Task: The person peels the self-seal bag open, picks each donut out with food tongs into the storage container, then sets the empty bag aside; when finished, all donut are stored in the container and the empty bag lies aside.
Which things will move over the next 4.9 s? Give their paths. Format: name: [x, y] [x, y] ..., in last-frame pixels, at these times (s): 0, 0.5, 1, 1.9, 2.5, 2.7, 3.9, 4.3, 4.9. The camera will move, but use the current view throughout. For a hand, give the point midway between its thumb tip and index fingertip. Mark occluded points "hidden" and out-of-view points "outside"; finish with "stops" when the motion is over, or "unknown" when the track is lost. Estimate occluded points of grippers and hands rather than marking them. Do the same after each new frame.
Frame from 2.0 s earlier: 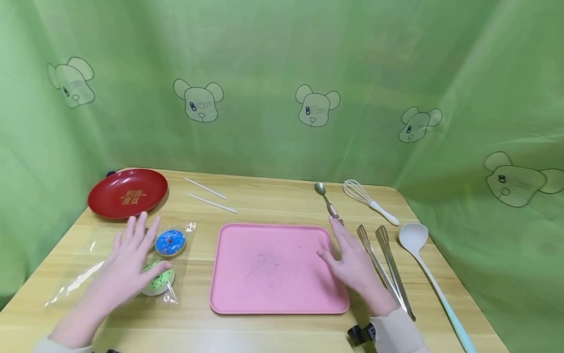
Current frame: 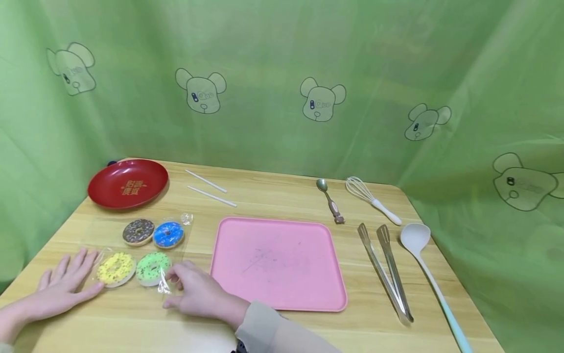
right hand: [180, 288] [179, 288] [183, 287] [198, 286] [191, 270] [185, 264] [197, 268] [203, 270] [197, 255]

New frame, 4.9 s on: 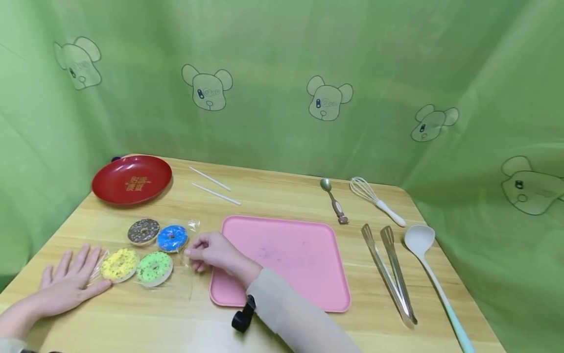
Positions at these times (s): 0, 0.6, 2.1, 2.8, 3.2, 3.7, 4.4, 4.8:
right hand: [201, 253] [194, 245] [211, 253] [215, 242] [203, 238] [203, 238] [212, 239] [214, 242]

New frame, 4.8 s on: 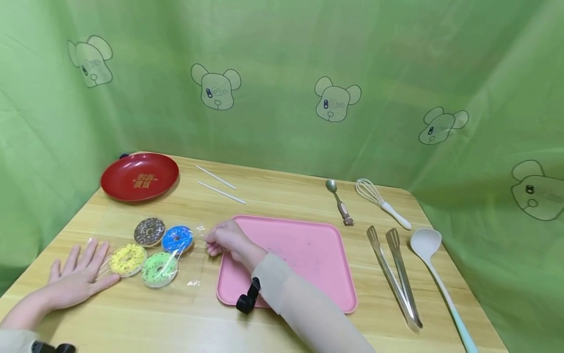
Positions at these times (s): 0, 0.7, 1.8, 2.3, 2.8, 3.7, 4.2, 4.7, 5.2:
metal food tongs: [397, 276] [397, 276] [397, 276] [397, 276] [397, 276] [396, 274] [390, 255] [357, 249] [307, 246]
left hand: [129, 254] [129, 255] [163, 243] [161, 239] [153, 232] stops
right hand: [219, 240] [229, 237] [313, 238] [361, 254] [419, 267] [409, 263] [402, 253] [367, 243] [316, 241]

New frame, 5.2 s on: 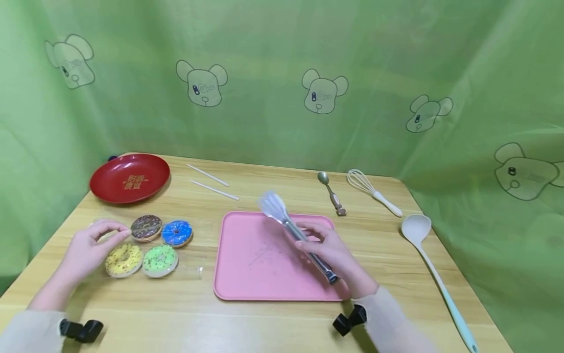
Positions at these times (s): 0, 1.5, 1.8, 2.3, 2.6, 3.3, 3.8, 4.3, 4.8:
metal food tongs: [300, 237] [224, 254] [225, 255] [233, 258] [226, 256] [231, 258] [260, 267] [297, 272] [337, 279]
blue frosted donut: [177, 233] [177, 233] [177, 233] [177, 233] [177, 231] [181, 231] [209, 235] [250, 230] [295, 229]
right hand: [309, 232] [238, 256] [239, 257] [247, 259] [241, 258] [246, 259] [276, 266] [312, 272] [350, 278]

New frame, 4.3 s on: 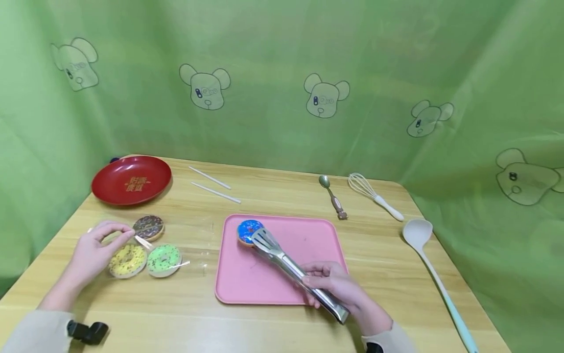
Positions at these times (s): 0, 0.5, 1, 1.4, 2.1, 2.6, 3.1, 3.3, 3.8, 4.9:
metal food tongs: [299, 275] [338, 282] [355, 287] [353, 285] [335, 281] [299, 263] [265, 262] [251, 260] [231, 258] [218, 266]
blue frosted donut: [251, 232] [297, 232] [319, 233] stops
right hand: [313, 275] [351, 281] [366, 284] [365, 284] [350, 282] [317, 265] [281, 262] [268, 260] [248, 260] [237, 266]

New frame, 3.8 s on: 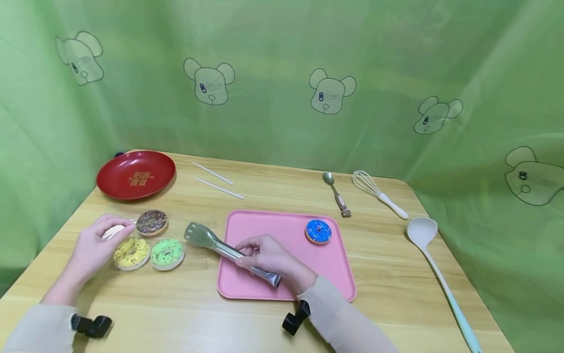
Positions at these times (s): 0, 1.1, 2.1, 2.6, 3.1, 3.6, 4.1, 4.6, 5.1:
metal food tongs: [234, 254] [221, 262] [241, 264] [270, 262] [312, 264] [348, 279] [362, 301] [365, 309] [369, 307]
green frosted donut: [167, 254] [166, 254] [184, 248] [215, 235] [261, 226] [296, 234] [314, 255] [315, 261] [316, 260]
right hand: [250, 256] [239, 263] [260, 265] [288, 261] [330, 265] [361, 280] [382, 304] [381, 310] [387, 310]

